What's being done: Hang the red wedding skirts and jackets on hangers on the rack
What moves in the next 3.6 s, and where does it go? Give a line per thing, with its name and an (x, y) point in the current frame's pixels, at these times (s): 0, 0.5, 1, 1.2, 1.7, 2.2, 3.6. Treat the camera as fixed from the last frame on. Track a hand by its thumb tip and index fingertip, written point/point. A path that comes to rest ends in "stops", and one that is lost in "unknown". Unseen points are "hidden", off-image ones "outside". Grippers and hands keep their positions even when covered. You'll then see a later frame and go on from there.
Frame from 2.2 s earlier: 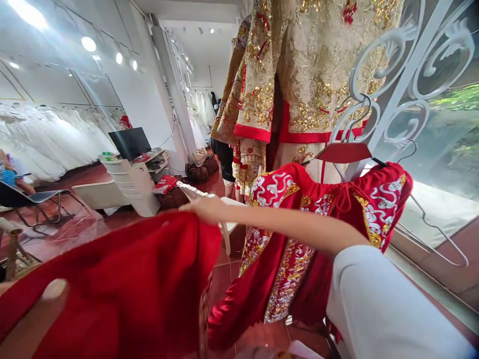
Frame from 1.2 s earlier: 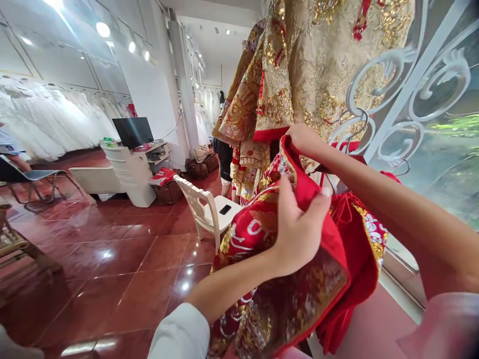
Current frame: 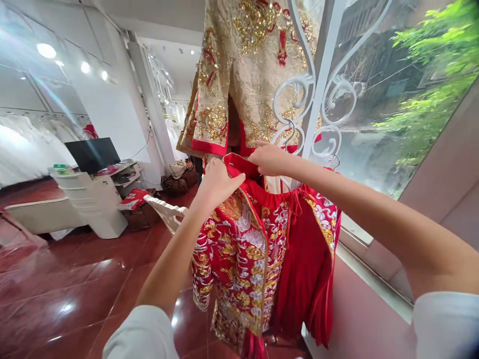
red embroidered jacket: (232, 254) (238, 256) (228, 259) (221, 254) (220, 252) (224, 258) (218, 238)
red skirt with silver and gold panels: (299, 259) (299, 259) (297, 262) (290, 273) (288, 271) (289, 270) (273, 258)
left hand: (244, 176)/(231, 167) (259, 165)/(254, 168) (267, 167)/(264, 170) (277, 165)/(276, 172) (284, 174)/(282, 174) (284, 173)/(283, 171) (274, 172)/(266, 175)
right hand: (261, 165)/(255, 168) (276, 147)/(267, 150) (308, 167)/(310, 174) (307, 173)/(300, 178) (306, 181)/(297, 183) (301, 182)/(294, 185) (294, 170)/(302, 178)

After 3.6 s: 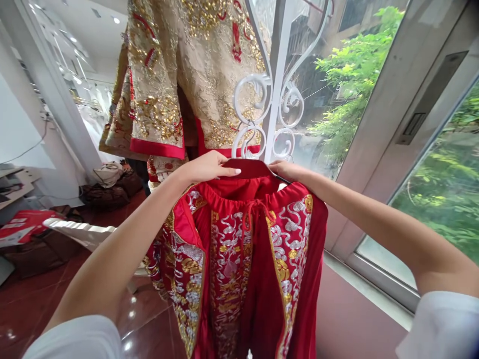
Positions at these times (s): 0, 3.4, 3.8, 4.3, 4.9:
red embroidered jacket: (180, 264) (318, 249) (350, 289) (290, 269) (246, 255)
red skirt with silver and gold panels: (251, 274) (252, 300) (259, 304) (253, 283) (242, 284)
left hand: (241, 175)/(232, 179) (245, 212)/(233, 225) (260, 209)/(251, 217) (295, 198)/(279, 194) (237, 213)/(244, 205)
right hand: (259, 171)/(266, 178) (331, 234)/(318, 229) (343, 195)/(338, 207) unknown

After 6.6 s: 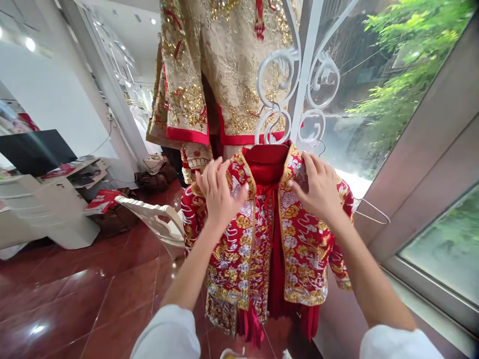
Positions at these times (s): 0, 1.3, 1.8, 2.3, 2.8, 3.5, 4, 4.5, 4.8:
red embroidered jacket: (266, 229) (259, 219) (256, 213) (255, 214) (257, 213) (257, 210) (254, 206) (256, 204) (255, 209)
left hand: (250, 189)/(234, 169) (244, 275)/(244, 287) (253, 302)/(252, 300) (278, 320)/(275, 314) (276, 325)/(272, 320) (278, 327)/(274, 311) (277, 330)/(269, 307) (276, 328)/(274, 323) (278, 329)/(270, 319)
right hand: (287, 185)/(299, 156) (284, 278)/(285, 276) (292, 292)/(287, 289) (287, 320)/(284, 297) (285, 330)/(288, 307) (286, 330)/(289, 314) (283, 328)/(285, 313) (286, 331)/(286, 341) (277, 326)/(284, 344)

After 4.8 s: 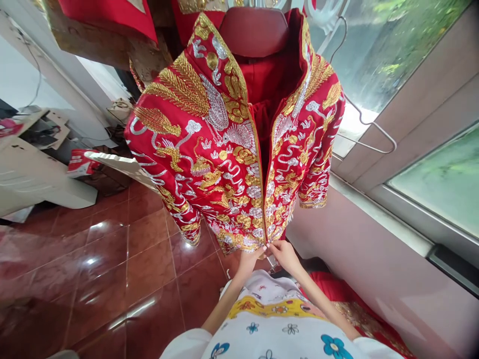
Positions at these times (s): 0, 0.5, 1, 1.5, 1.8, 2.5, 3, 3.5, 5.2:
red embroidered jacket: (243, 150) (249, 160) (249, 171) (247, 169) (251, 164) (253, 169) (269, 187) (276, 245) (263, 217)
red skirt with silver and gold panels: (263, 120) (263, 120) (263, 120) (263, 120) (263, 120) (261, 258) (252, 285) hidden (244, 273)
dark red hanger: (254, 32) (254, 32) (254, 32) (254, 32) (254, 32) (249, 35) (301, 58) (268, 191) (259, 189)
white wire hanger: (358, 120) (358, 120) (358, 120) (358, 120) (358, 120) (358, 120) (358, 120) (358, 120) (362, 65)
left hand: (267, 247)/(261, 240) (266, 239)/(257, 229) (258, 234)/(251, 231) (250, 231)/(242, 235) (144, 102)/(166, 115) (189, 94)/(172, 90) (194, 126)/(175, 123) (240, 204)/(234, 207) (232, 158)/(248, 151)
right hand: (266, 244)/(272, 255) (259, 213)/(261, 221) (256, 123)/(261, 131) (292, 65)/(282, 93) (309, 53)/(304, 72) (306, 84)/(307, 78) (373, 124)/(364, 129) (310, 207)/(305, 204) unknown

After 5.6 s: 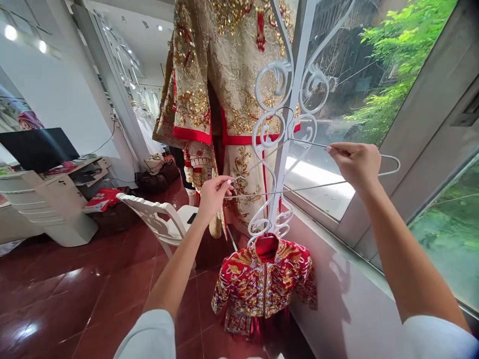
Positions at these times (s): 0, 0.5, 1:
left hand: (232, 182)/(235, 180) (217, 175)/(222, 173) (297, 230)/(294, 222)
right hand: (329, 149)/(330, 147) (310, 148)/(307, 150) (337, 277)/(330, 267)

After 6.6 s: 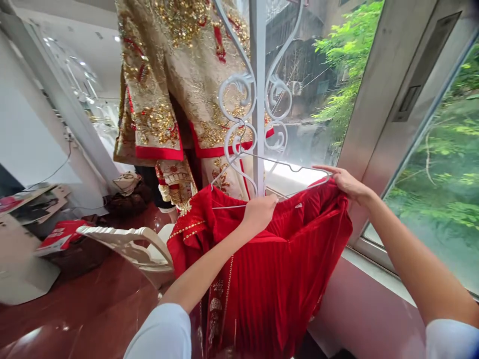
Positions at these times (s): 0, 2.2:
white wire hanger: (262, 179) (238, 179)
red pleated skirt with gold trim: (262, 269) (215, 270)
left hand: (276, 200)/(275, 204) (135, 147)/(151, 172)
right hand: (325, 176)/(314, 169) (225, 153)/(239, 162)

